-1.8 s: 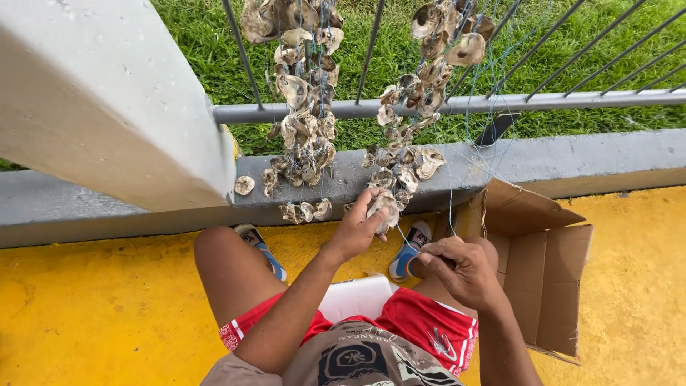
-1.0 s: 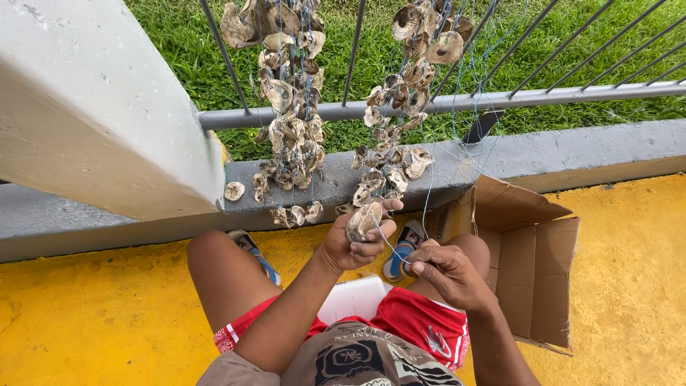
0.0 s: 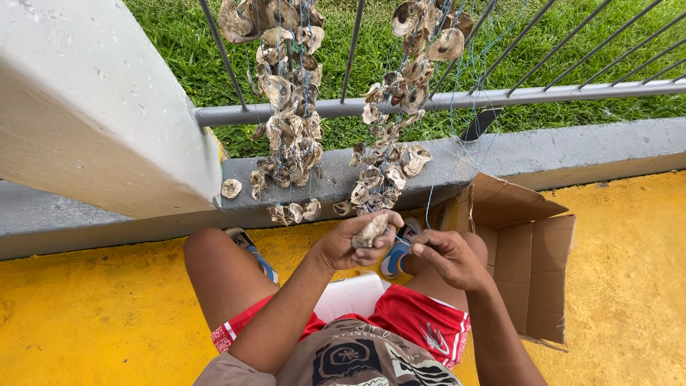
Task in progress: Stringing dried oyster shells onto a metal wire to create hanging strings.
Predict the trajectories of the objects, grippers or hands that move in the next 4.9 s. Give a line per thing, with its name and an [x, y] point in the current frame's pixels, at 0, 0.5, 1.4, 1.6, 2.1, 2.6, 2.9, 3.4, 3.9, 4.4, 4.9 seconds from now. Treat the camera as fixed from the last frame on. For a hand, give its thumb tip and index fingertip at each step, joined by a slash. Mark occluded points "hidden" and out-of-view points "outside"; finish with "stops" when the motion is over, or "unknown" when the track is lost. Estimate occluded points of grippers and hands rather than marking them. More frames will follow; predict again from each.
grey-brown oyster shell: [371, 231] [380, 238] [366, 220] [364, 224] [363, 213] [360, 222] [370, 243] [369, 244] [362, 242] [367, 246] [361, 241]
thin blue line strung with shells: [405, 240] [395, 217] [400, 258] [403, 251] [396, 265] [435, 194] [382, 208] [379, 224] [375, 222] [381, 219] [378, 216]
left hand: [369, 211]/[398, 221] [385, 231]/[383, 231] [366, 219]/[362, 218] [365, 220]/[361, 218] [358, 206]/[358, 206] [358, 212]/[359, 217] [370, 234]/[374, 235] [370, 236]/[373, 236] [362, 234]/[364, 233] [369, 239]/[373, 223] [363, 236]/[360, 235]
right hand: [416, 250]/[411, 253] [396, 228]/[392, 219] [440, 312]/[440, 315] [441, 295]/[440, 298] [433, 331]/[443, 331] [460, 224]/[460, 219] [384, 211]/[382, 210] [385, 230]/[385, 225] [378, 225]/[373, 224] [374, 226]/[369, 222] [391, 216]/[391, 201]

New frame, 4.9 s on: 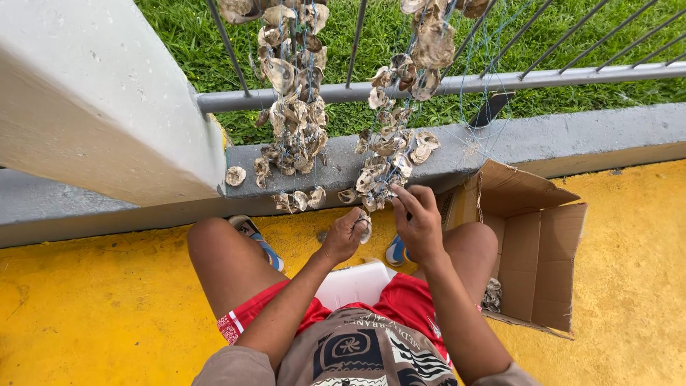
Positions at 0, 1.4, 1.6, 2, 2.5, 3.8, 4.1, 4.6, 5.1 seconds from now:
grey-brown oyster shell: [363, 227] [361, 227] [355, 223] [353, 222] [357, 225] [307, 208] [307, 207] [353, 209] [357, 203]
thin blue line strung with shells: [381, 202] [366, 212] [365, 210] [359, 229] [364, 220] [359, 212] [364, 209] [372, 237] [386, 214]
left hand: [366, 223]/[363, 222] [364, 221]/[365, 216] [356, 216]/[356, 215] [353, 214]/[354, 219] [356, 215]/[357, 217] [302, 198]/[309, 198] [299, 196]/[305, 194] [358, 207]/[359, 202] [363, 195]/[361, 195]
right hand: [393, 202]/[394, 186] [374, 210]/[373, 190] [375, 215]/[373, 208] [363, 244]/[360, 235] [369, 219]/[369, 228] [402, 218]/[400, 226] [411, 214]/[409, 221] [400, 243]/[407, 240] [415, 210]/[411, 213]

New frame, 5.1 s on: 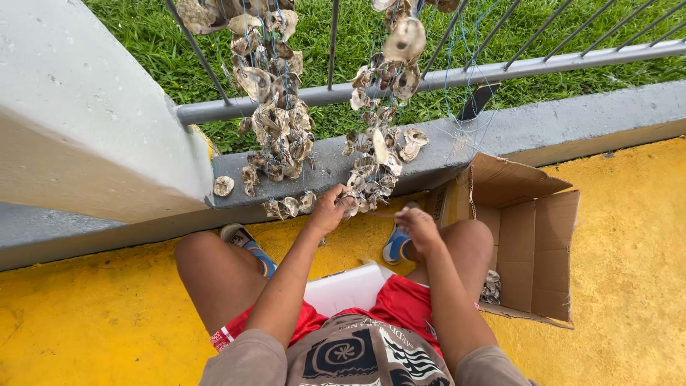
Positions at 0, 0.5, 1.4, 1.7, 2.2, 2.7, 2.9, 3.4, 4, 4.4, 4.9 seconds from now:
grey-brown oyster shell: [347, 205] [375, 215] [367, 195] hidden hidden hidden hidden hidden hidden hidden hidden
whitish oyster shell with dark spot: hidden hidden [426, 158] [369, 197] [307, 219] [326, 227] [328, 224] [336, 224] [336, 221] [329, 227] [329, 238]
thin blue line strung with shells: [377, 214] [382, 195] [392, 200] [383, 200] [354, 210] [346, 223] [347, 223] [344, 216] [365, 209] [352, 229] [340, 231]
left hand: [352, 197]/[351, 196] [381, 211]/[380, 207] [366, 198]/[366, 187] [361, 197]/[366, 189] [298, 201]/[317, 193] [308, 200]/[335, 204] [306, 200]/[333, 201] [342, 217]/[344, 208] [344, 221]/[337, 211] [333, 231]/[328, 220] [332, 241]/[328, 227]
right hand: [407, 208]/[403, 211] [403, 166]/[408, 166] [433, 166]/[431, 168] [383, 202]/[381, 205] [362, 222]/[355, 206] [350, 228]/[352, 221] [353, 228]/[355, 224] [353, 232]/[346, 211] [382, 198]/[382, 196] [375, 239]/[374, 235] [345, 236]/[344, 241]

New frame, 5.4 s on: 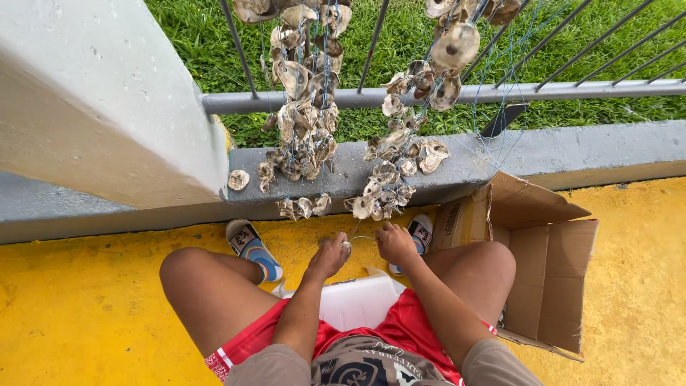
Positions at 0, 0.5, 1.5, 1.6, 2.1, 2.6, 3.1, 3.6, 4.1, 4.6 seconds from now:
whitish oyster shell with dark spot: [344, 249] [348, 253] [360, 251] [362, 251] [353, 254] [348, 254] [350, 253] [354, 257] [355, 252] [345, 251]
left hand: [349, 245]/[344, 239] [353, 248]/[347, 245] [367, 238]/[365, 242] [368, 240]/[365, 240] [360, 251]/[353, 245] [353, 248]/[346, 243] [355, 248]/[348, 244] [357, 253]/[353, 248] [362, 256]/[360, 250] [350, 243]/[351, 239]
right hand: [378, 239]/[378, 235] [367, 237]/[366, 227] [377, 227]/[376, 226] [379, 225]/[377, 225] [368, 245]/[364, 236] [363, 241]/[360, 238] [362, 244]/[364, 235] [359, 265]/[362, 260] [361, 265]/[359, 261] [354, 252]/[355, 254]

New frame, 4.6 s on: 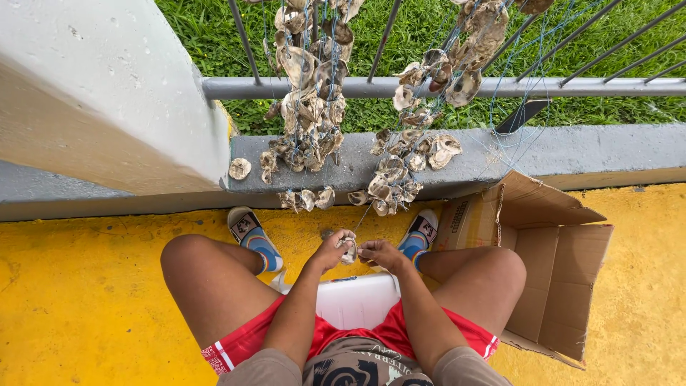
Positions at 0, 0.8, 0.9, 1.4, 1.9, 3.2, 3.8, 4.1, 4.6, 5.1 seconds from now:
whitish oyster shell with dark spot: [347, 250] [350, 251] [349, 249] [349, 252] [348, 252] [352, 244] [358, 258] [363, 261] hidden hidden
thin blue line strung with shells: [358, 228] [364, 233] [363, 230] [363, 234] [362, 226] [364, 221] [366, 231] [368, 227] [367, 223] [372, 227]
left hand: [353, 242]/[354, 238] [355, 247]/[353, 242] [355, 246]/[352, 241] [356, 247]/[353, 243] [354, 248]/[353, 242] [362, 238]/[361, 239] [366, 236]/[367, 239] [369, 237]/[372, 242] [364, 229]/[363, 226] [369, 232]/[368, 227]

